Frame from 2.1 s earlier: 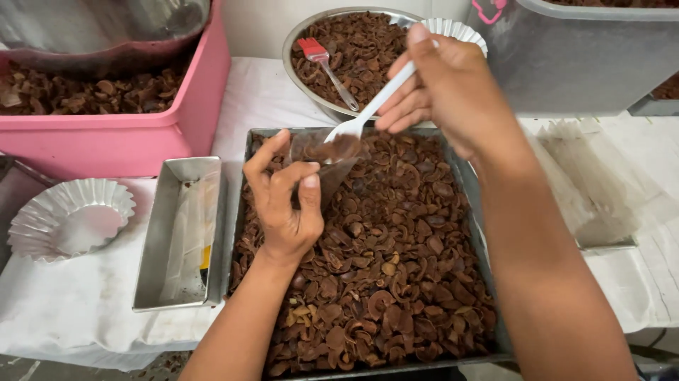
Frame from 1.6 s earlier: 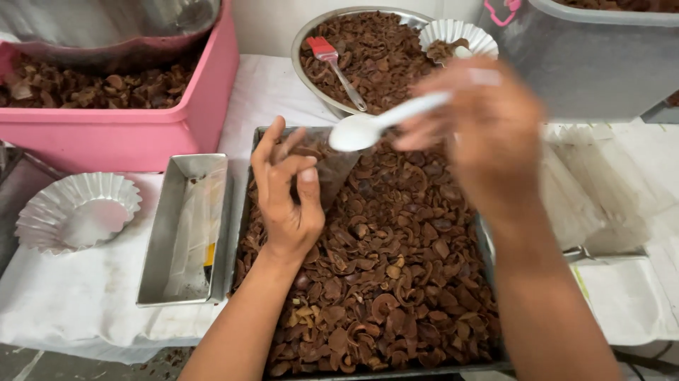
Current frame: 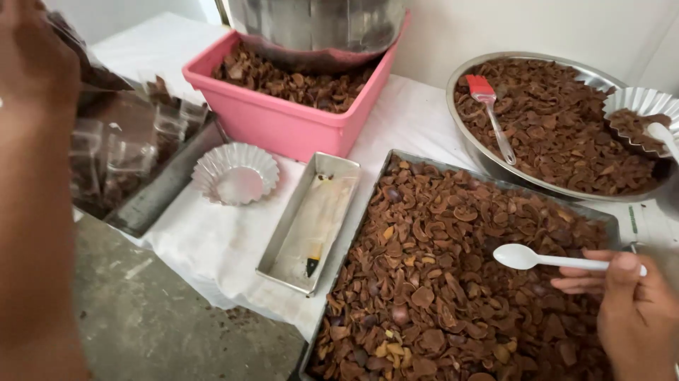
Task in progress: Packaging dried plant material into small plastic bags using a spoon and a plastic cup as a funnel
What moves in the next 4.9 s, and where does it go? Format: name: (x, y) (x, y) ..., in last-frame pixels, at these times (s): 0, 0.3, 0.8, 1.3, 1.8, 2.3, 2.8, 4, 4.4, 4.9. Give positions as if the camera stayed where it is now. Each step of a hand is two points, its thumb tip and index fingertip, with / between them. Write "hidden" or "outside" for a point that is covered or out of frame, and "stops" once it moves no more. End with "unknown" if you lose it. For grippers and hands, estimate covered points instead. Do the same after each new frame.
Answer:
white plastic spoon: (562, 261) (558, 263) (554, 261) (557, 259) (593, 254) (640, 246) (621, 260) (590, 287) (597, 295) (595, 301)
small clear plastic bag: (85, 61) (136, 103) (149, 91) (139, 100) (139, 100) hidden hidden hidden hidden hidden
small clear plastic bag: hidden hidden hidden hidden (299, 163) (554, 198) (575, 214) (548, 269) (552, 280) (552, 282)
left hand: (43, 22)/(46, 12) (110, 82)/(109, 76) (136, 110)/(136, 76) (274, 173)/(266, 174) (286, 183)/(278, 190) (511, 199)/(515, 206) (548, 264)/(529, 235) (545, 307)/(578, 245) (537, 307)/(597, 239) (563, 346)/(590, 227)
right hand: (625, 249)/(592, 255) (613, 253)/(584, 260) (605, 254)/(575, 258) (614, 254)/(579, 254) (615, 258)/(600, 258) (599, 264)/(628, 238) (608, 270)/(678, 233) (578, 279)/(599, 254) (585, 281)/(606, 259) (578, 280)/(599, 259)

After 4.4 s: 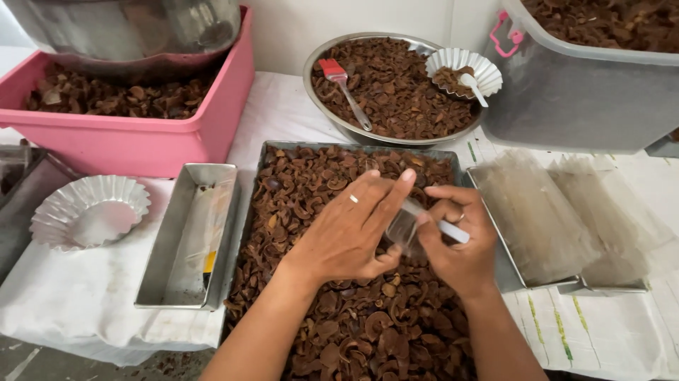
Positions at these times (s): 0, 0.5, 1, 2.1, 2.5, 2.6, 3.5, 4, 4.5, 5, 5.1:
white plastic spoon: (433, 220) (434, 225) (433, 225) (434, 191) (421, 236) (423, 271) (421, 252) (411, 242) (420, 230) (452, 174) (441, 176)
small clear plastic bag: (401, 220) (402, 221) (395, 219) (360, 192) (313, 170) (312, 172) (332, 177) (339, 181) (341, 184) (358, 195) (360, 196)
left hand: (401, 246)/(414, 176) (422, 270)/(410, 168) (409, 262)/(406, 169) (379, 214)/(362, 159) (341, 182)/(300, 125) (340, 181)/(300, 126) (359, 192)/(321, 133) (367, 201)/(331, 137) (368, 211)/(343, 146) (385, 228)/(360, 155) (388, 229)/(361, 154)
right hand: (425, 212)/(431, 190) (421, 213)/(428, 191) (422, 212)/(428, 190) (460, 180)/(445, 181) (474, 200)/(437, 218) (470, 238)/(444, 253) (452, 249)/(441, 253) (452, 231)/(428, 236) (469, 222)/(443, 226) (527, 146)/(488, 162) (518, 143)/(480, 161)

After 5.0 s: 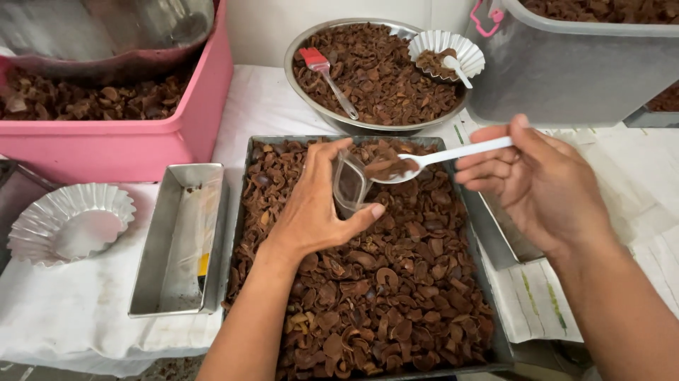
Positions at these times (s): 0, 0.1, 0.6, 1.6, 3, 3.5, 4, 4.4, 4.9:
white plastic spoon: (443, 156) (433, 159) (442, 158) (397, 212) (371, 186) (377, 185) (378, 190) (389, 193) (398, 189)
small clear plastic bag: (351, 183) (353, 185) (354, 182) (348, 180) (358, 189) (369, 201) (371, 205) (379, 207) (380, 202)
left hand: (381, 214)/(350, 143) (384, 215)/(350, 142) (384, 208)/(354, 142) (371, 203)/(344, 136) (383, 213)/(364, 146) (390, 225)/(378, 153) (393, 225)/(383, 151) (402, 233)/(375, 146) (399, 225)/(386, 159)
right hand: (516, 122)/(478, 141) (506, 120)/(470, 141) (510, 162)/(481, 156) (425, 180)/(405, 203) (384, 185)/(389, 188) (386, 175)/(393, 182) (386, 186)/(387, 182) (401, 187)/(396, 190) (413, 185)/(413, 186)

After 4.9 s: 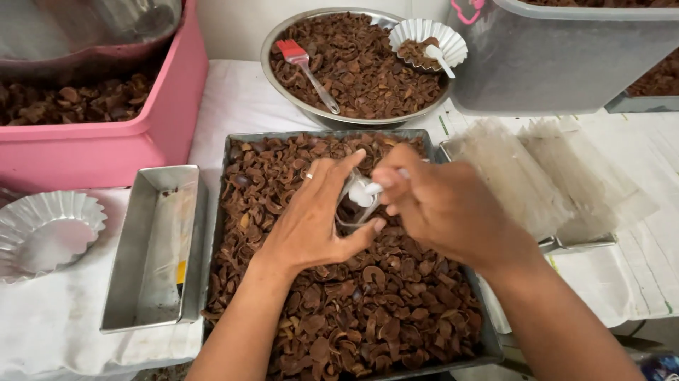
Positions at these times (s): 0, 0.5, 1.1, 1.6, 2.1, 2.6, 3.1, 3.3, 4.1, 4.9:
white plastic spoon: (375, 187) (426, 177) (374, 208) (368, 211) (412, 173) (384, 128) (368, 140) (438, 142) (380, 196) (362, 200)
small clear plastic bag: (358, 201) (344, 185) (332, 182) (313, 172) (328, 178) (332, 178) (337, 187) (327, 173) (323, 174) (305, 165)
left hand: (378, 225)/(362, 156) (369, 212)/(340, 144) (362, 210)/(328, 136) (344, 195)/(304, 119) (358, 204)/(325, 131) (366, 210)/(320, 124) (366, 219)/(331, 135) (353, 202)/(320, 131) (347, 199)/(319, 134) (334, 191)/(299, 122)
right hand: (390, 182)/(390, 183) (467, 132)/(443, 155) (398, 172)/(383, 194) (398, 172)/(383, 193) (458, 124)/(431, 149) (431, 44)/(403, 98) (409, 88)/(388, 116) (514, 85)/(469, 118) (408, 158)/(391, 179) (392, 162)/(375, 182)

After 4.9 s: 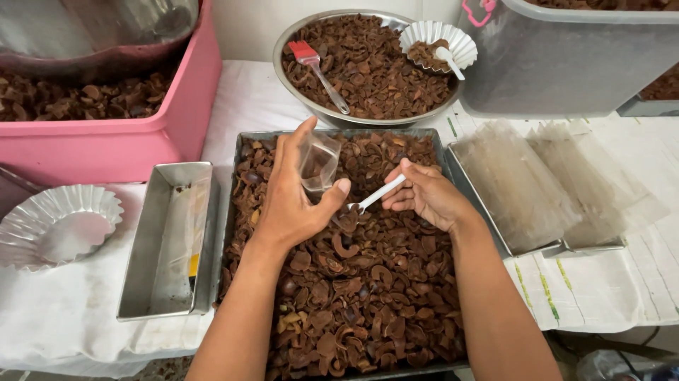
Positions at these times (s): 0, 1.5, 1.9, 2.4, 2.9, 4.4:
white plastic spoon: (372, 198) (405, 137) (430, 155) (389, 189) (418, 226) hidden
small clear plastic bag: (319, 162) (354, 179) (342, 176) (330, 173) (329, 186) (354, 195)
left hand: (347, 187)/(314, 120) (384, 210)/(344, 133) (368, 191)/(343, 135) (359, 193)/(331, 132) (339, 210)/(298, 119) (383, 224)/(355, 135)
right hand: (403, 161)/(385, 181) (459, 92)/(432, 123) (513, 122)/(464, 140) (442, 140)/(408, 167) (392, 157)/(374, 177) (340, 230)/(350, 167)

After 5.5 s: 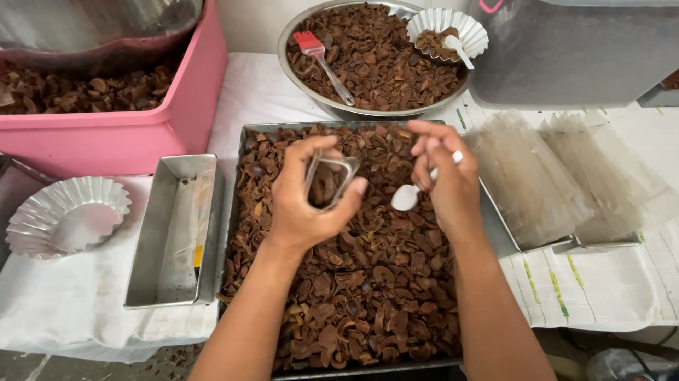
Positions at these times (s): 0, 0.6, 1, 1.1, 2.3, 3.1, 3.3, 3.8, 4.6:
white plastic spoon: (426, 181) (408, 175) (406, 175) (410, 174) (376, 189) (445, 137) (427, 128) (384, 157) (420, 165)
small clear plastic bag: (329, 181) (325, 162) (311, 157) (312, 158) (309, 158) (346, 170) (350, 172) (349, 180) (324, 162)
left hand: (364, 186)/(331, 138) (362, 174)/(320, 123) (351, 165)/(299, 108) (351, 165)/(298, 108) (350, 170)/(299, 105) (383, 197)/(344, 140) (388, 199)/(346, 138) (377, 198)/(351, 152) (359, 175)/(319, 131)
right hand: (428, 145)/(411, 127) (415, 147)/(418, 170) (441, 147)/(425, 158) (434, 150)/(426, 160) (403, 160)/(384, 176) (513, 94)/(472, 118) (484, 79)/(448, 110) (411, 141)/(398, 153) (460, 124)/(439, 147)

